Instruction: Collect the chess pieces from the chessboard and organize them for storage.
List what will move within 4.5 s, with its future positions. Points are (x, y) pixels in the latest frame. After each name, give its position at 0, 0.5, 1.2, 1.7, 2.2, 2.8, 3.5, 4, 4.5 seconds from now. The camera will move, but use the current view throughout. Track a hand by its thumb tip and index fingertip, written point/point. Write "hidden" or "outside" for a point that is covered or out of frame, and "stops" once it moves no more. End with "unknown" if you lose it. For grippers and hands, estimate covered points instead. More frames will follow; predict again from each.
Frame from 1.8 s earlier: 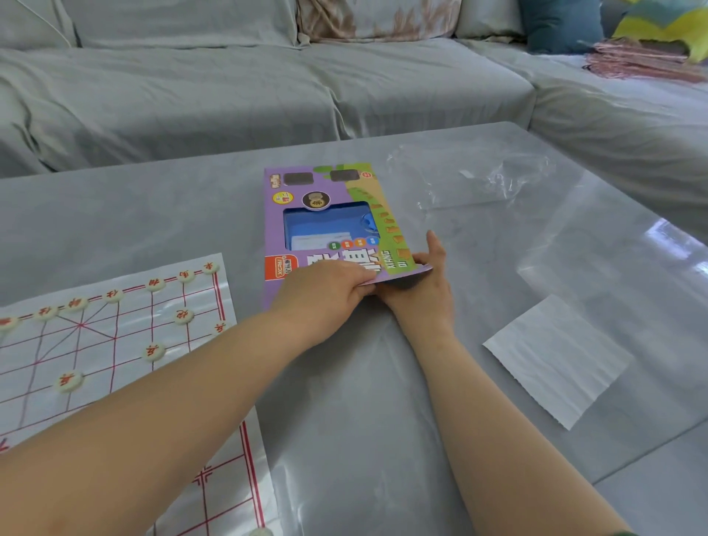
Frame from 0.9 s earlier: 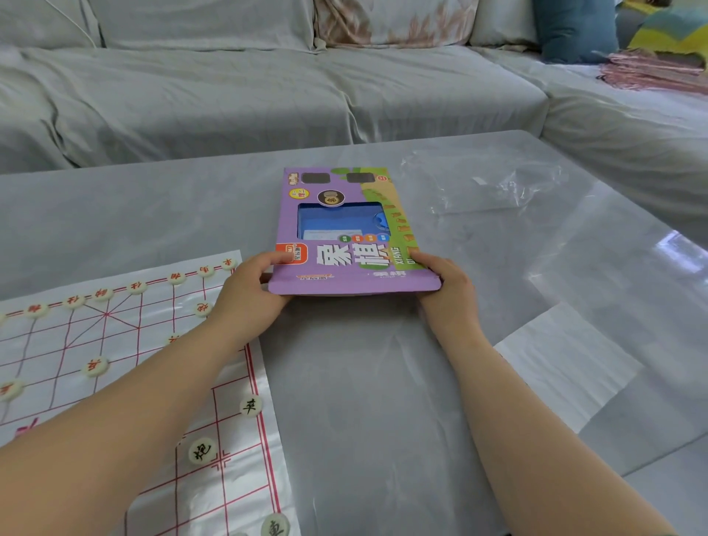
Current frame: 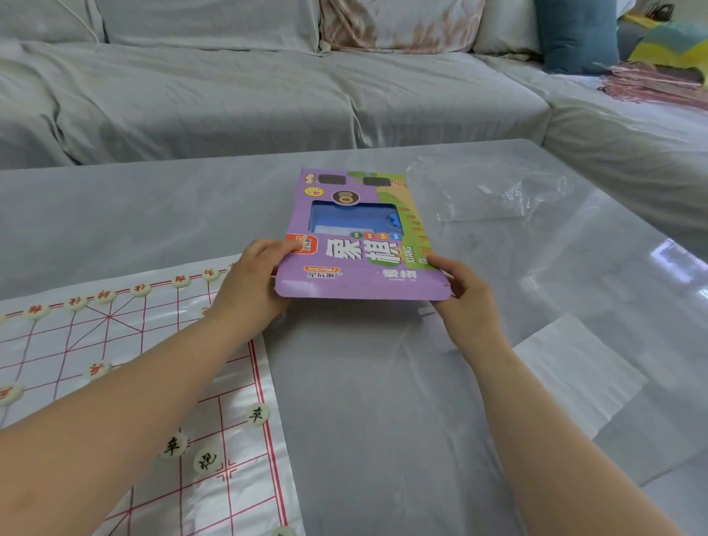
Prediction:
purple chess box: (356, 228) (366, 250) (366, 247) (381, 261) (390, 235) (414, 200) (421, 183) (426, 170) (413, 140)
left hand: (303, 282)/(303, 235) (301, 298)/(316, 263) (311, 260)/(321, 251) (301, 335)/(319, 276) (318, 288)/(332, 242) (322, 220)/(328, 190) (337, 202)/(347, 168) (348, 181)/(365, 135) (352, 136)/(354, 105)
right hand: (421, 289)/(422, 254) (426, 340)/(421, 286) (406, 321)/(414, 272) (442, 320)/(442, 285) (464, 287)/(476, 239) (499, 204)/(521, 200) (508, 193)/(537, 175) (546, 148)/(532, 135) (536, 48)/(564, 25)

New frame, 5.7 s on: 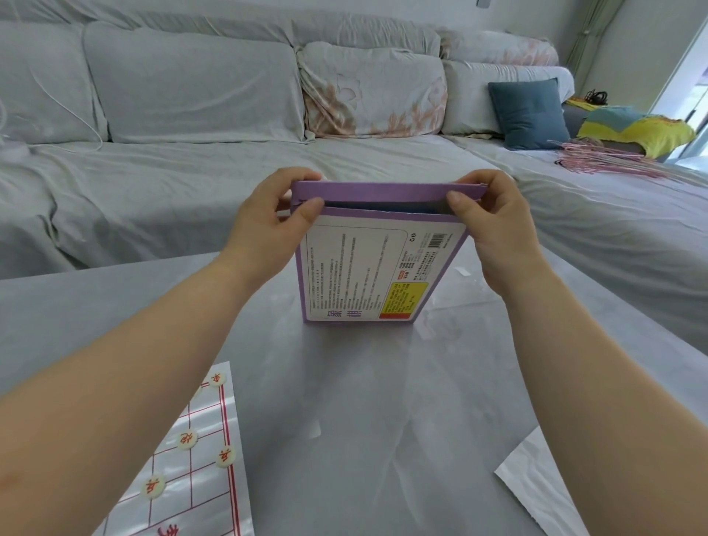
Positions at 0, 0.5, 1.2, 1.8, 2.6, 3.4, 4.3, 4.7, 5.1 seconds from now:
purple chess box: (374, 256) (371, 255) (369, 254) (381, 351) (353, 351) (393, 287) stops
clear plastic wrapper: (473, 295) (473, 295) (473, 295) (473, 295) (473, 295) (473, 295) (512, 289) (579, 315) outside
left hand: (318, 194)/(321, 178) (315, 190)/(323, 168) (328, 207)/(323, 151) (343, 427)/(352, 381) (350, 422)/(310, 365) (394, 324)/(360, 291) (392, 323)/(357, 290) (394, 310)/(361, 284) (338, 394)/(338, 383)
right hand: (449, 188)/(458, 184) (440, 196)/(450, 186) (441, 206)/(434, 191) (451, 363)/(459, 345) (411, 384)/(423, 354) (471, 291)/(478, 273) (518, 293)/(504, 288) (551, 303)/(535, 288) (491, 521)/(451, 510)

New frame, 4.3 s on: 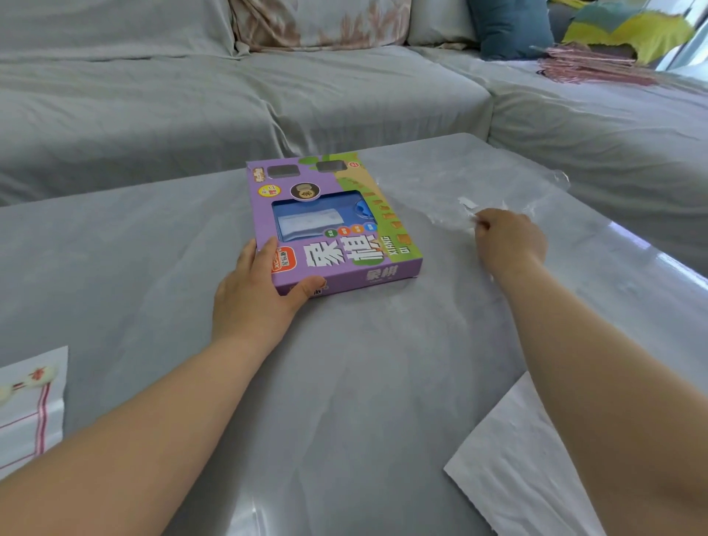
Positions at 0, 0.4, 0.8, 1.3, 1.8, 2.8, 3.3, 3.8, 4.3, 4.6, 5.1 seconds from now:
clear plastic wrapper: (470, 197) (506, 186) hidden outside outside hidden outside hidden hidden hidden hidden
white tissue: (522, 464) (522, 464) (522, 464) (522, 464) (542, 476) (322, 517) (309, 509) (277, 519) outside outside hidden
left hand: (317, 271)/(269, 230) (303, 252)/(259, 218) (55, 446)/(153, 388) outside/(123, 497) outside/(134, 481) outside (293, 492)/(227, 404) outside/(254, 501) outside unknown
right hand: (489, 219)/(472, 214) (534, 223)/(510, 204) outside outside (562, 469)/(605, 416) (336, 512)/(331, 438) (377, 496)/(457, 406) outside/(351, 411) outside unknown

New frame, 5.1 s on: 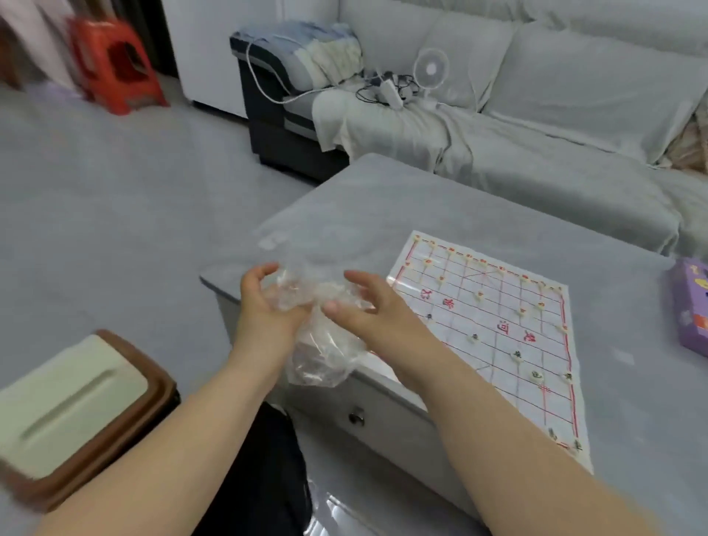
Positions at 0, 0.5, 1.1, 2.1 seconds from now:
clear plastic wrapper: (319, 326) (157, 362) (81, 402) (119, 395)
white tissue: (323, 332) (142, 367) (50, 407) hidden
cream trash can lid: (64, 403) (64, 403) (65, 388) (75, 393)
left hand: (316, 290)/(281, 259) (122, 363)/(119, 337) (50, 411)/(4, 368) (29, 409)/(18, 372)
right hand: (319, 297)/(337, 264) (173, 349)/(168, 333) (111, 425)/(88, 399) (107, 419)/(102, 429)

